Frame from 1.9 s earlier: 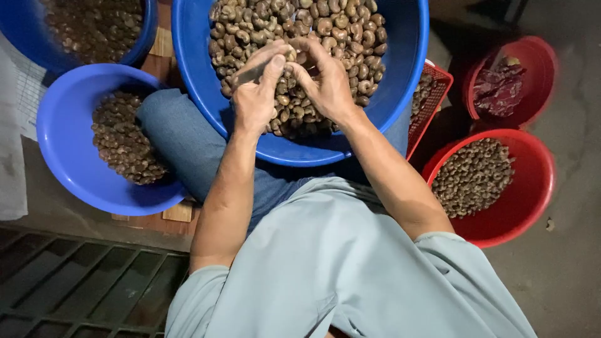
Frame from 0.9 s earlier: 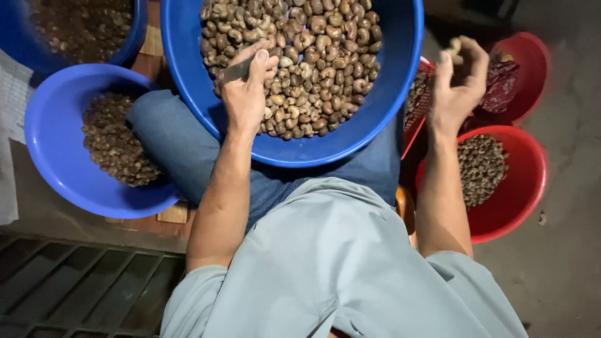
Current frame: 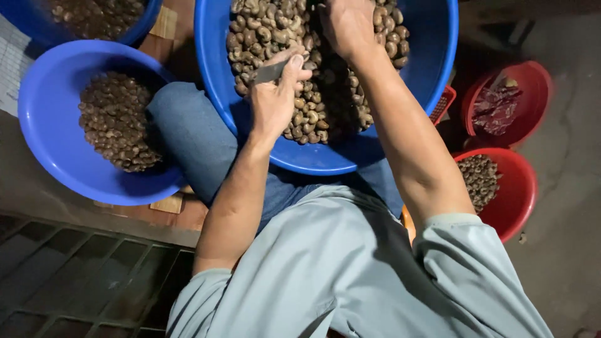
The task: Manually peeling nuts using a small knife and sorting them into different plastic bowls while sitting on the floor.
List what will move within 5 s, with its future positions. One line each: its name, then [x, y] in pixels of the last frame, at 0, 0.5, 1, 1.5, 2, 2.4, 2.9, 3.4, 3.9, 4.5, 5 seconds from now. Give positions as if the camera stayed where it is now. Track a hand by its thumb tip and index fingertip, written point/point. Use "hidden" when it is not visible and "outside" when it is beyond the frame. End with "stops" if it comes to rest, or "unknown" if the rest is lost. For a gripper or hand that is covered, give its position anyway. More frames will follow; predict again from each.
small knife: [272, 71] [286, 73] [297, 80] [294, 82] [274, 71] [272, 71] [269, 70] [272, 70] [287, 81] stops
cashew nut: hidden [326, 54] [334, 68] [335, 70] [476, 84] hidden hidden hidden hidden hidden hidden
cashew nut: hidden hidden hidden hidden hidden hidden hidden [317, 48] [332, 67] [334, 72] [337, 72]
left hand: [297, 62]/[301, 49] [312, 65]/[319, 54] [326, 74]/[331, 58] [323, 76]/[330, 62] [300, 63]/[302, 49] [297, 62]/[297, 46] [292, 59]/[293, 45] [298, 58]/[301, 45] [320, 75]/[325, 62] stops
right hand: [324, 6]/outside [331, 63]/[327, 60] [344, 74]/[336, 70] [343, 76]/[334, 73] [474, 91]/[477, 85] [439, 66]/[447, 47] [302, 24]/outside [324, 50]/[323, 46] [331, 77]/[337, 60] [327, 83]/[342, 72] [328, 82]/[344, 73]

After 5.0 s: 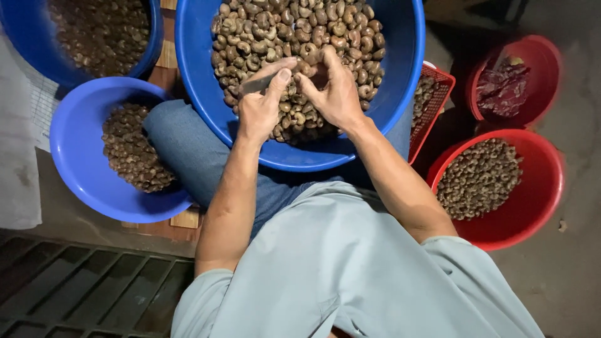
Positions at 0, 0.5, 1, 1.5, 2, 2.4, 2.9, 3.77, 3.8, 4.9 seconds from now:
small knife: [259, 84] [240, 79] [235, 79] [230, 82] [258, 85] [259, 84] [258, 86] [259, 87] [261, 87] [227, 77]
cashew nut: [304, 68] [439, 56] hidden hidden hidden hidden hidden hidden hidden hidden
left hand: [287, 74]/[293, 64] [263, 66]/[267, 53] [254, 63]/[257, 50] [250, 66]/[249, 53] [285, 74]/[293, 65] [284, 73]/[288, 60] [285, 75]/[289, 60] [288, 78]/[292, 65] [289, 79]/[294, 67] [242, 61]/[245, 46]
right hand: [299, 79]/[311, 68] [429, 62]/[441, 54] [388, 58]/[396, 37] [279, 46]/[272, 33] [304, 74]/[302, 65] [302, 78]/[302, 68] [303, 81]/[302, 65] [305, 78]/[301, 62] [305, 77]/[301, 62] [405, 69]/[409, 50]

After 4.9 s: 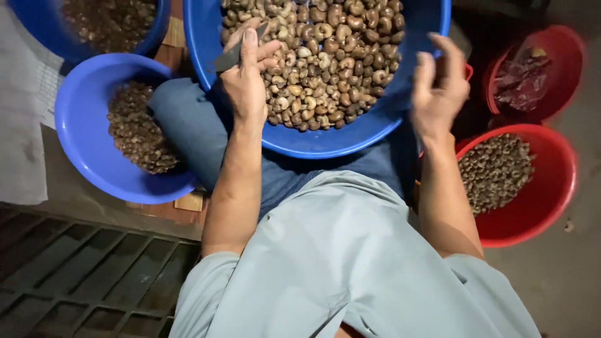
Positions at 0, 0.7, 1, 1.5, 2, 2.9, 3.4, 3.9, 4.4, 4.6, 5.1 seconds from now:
small knife: [232, 55] [224, 59] [241, 58] [246, 59] [245, 58] [246, 63] [238, 54] [221, 53] [221, 55] [229, 58] [261, 62]
cashew nut: hidden hidden [288, 30] [290, 34] [289, 39] [288, 45] [469, 51] hidden hidden hidden hidden
cashew nut: hidden hidden hidden hidden hidden hidden hidden hidden hidden [289, 40] [307, 43]
left hand: [249, 39]/[254, 22] [244, 39]/[246, 23] [266, 40]/[270, 25] [274, 45]/[279, 28] [273, 43]/[275, 29] [274, 51]/[278, 36] [265, 38]/[265, 21] [238, 36]/[243, 18] [244, 38]/[245, 24] [255, 42]/[261, 30] [293, 54]/[302, 44]
right hand: [426, 57]/[432, 37] [285, 49]/[280, 31] [300, 35]/[297, 25] [301, 40]/[295, 19] [290, 49]/[289, 26] [286, 52]/[284, 35] [465, 57]/[473, 47] [340, 71]/[331, 59] [290, 66]/[281, 47] [292, 51]/[290, 37] [306, 57]/[305, 33]

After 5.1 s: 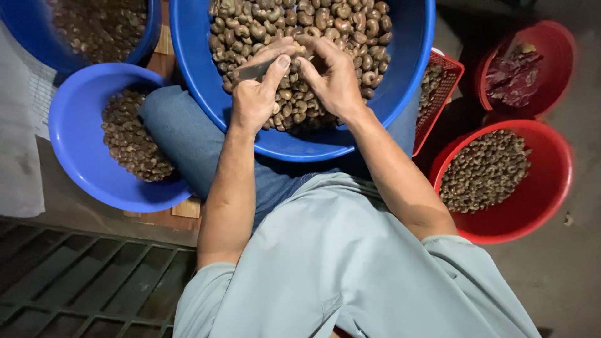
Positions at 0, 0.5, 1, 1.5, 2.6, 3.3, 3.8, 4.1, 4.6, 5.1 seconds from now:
small knife: [254, 70] [249, 70] [236, 67] [227, 60] [255, 69] [255, 71] [252, 70] [253, 70] [254, 70] [230, 64]
cashew nut: [300, 50] [296, 55] [426, 39] hidden hidden hidden hidden hidden hidden hidden
cashew nut: hidden hidden hidden hidden [296, 50] [295, 53] [292, 54] [293, 55] [294, 56] [448, 49]
left hand: [287, 61]/[295, 51] [280, 59]/[282, 46] [262, 51]/[265, 40] [250, 44]/[252, 30] [283, 57]/[291, 48] [286, 60]/[292, 50] [282, 59]/[289, 51] [283, 59]/[288, 49] [284, 59]/[290, 51] [254, 48]/[256, 35]
right hand: [299, 63]/[298, 39] [295, 69]/[298, 45] [414, 53]/[430, 29] [425, 65]/[433, 45] [301, 62]/[297, 33] [295, 64]/[293, 35] [294, 67]/[290, 38] [296, 67]/[292, 40] [296, 68]/[292, 39] [437, 56]/[449, 39]

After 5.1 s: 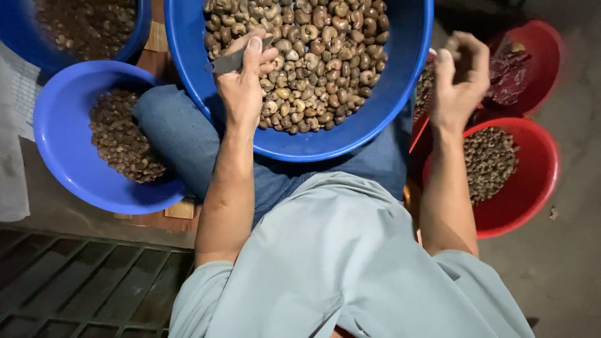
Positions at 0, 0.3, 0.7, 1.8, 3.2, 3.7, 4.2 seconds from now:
small knife: [231, 61] [231, 62] [229, 65] [228, 67] [248, 76] [234, 66] [235, 63]
cashew nut: hidden hidden hidden hidden [290, 48] [440, 46] hidden
left hand: [256, 45]/[257, 32] [257, 45]/[260, 32] [253, 50]/[257, 37] [253, 48]/[257, 37] [276, 59]/[279, 47] [262, 48]/[263, 35] [263, 52]/[264, 41]
right hand: [441, 54]/[453, 37] [450, 76]/[469, 63] [342, 67]/[332, 47] [289, 88]/[280, 80] [298, 58]/[285, 41] [434, 57]/[439, 34] [350, 77]/[336, 61]

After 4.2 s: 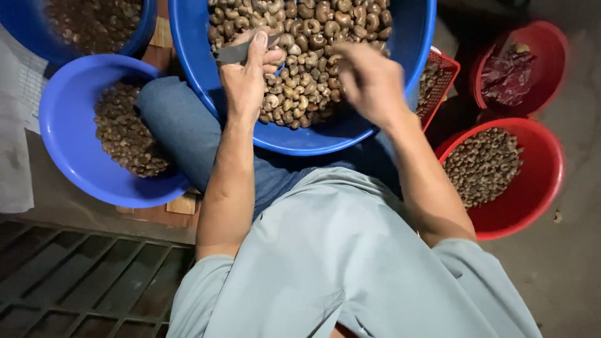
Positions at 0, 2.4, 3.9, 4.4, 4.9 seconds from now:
small knife: [235, 53] [240, 60] [237, 49] [249, 53] [248, 52]
left hand: [262, 41]/[264, 30] [265, 53]/[266, 40] [260, 33]/[263, 23] [283, 38]/[289, 29] [281, 30]/[290, 24]
right hand: [350, 68]/[335, 50] outside [292, 62]/[290, 42] [302, 39]/[296, 26] [302, 41]/[297, 27]

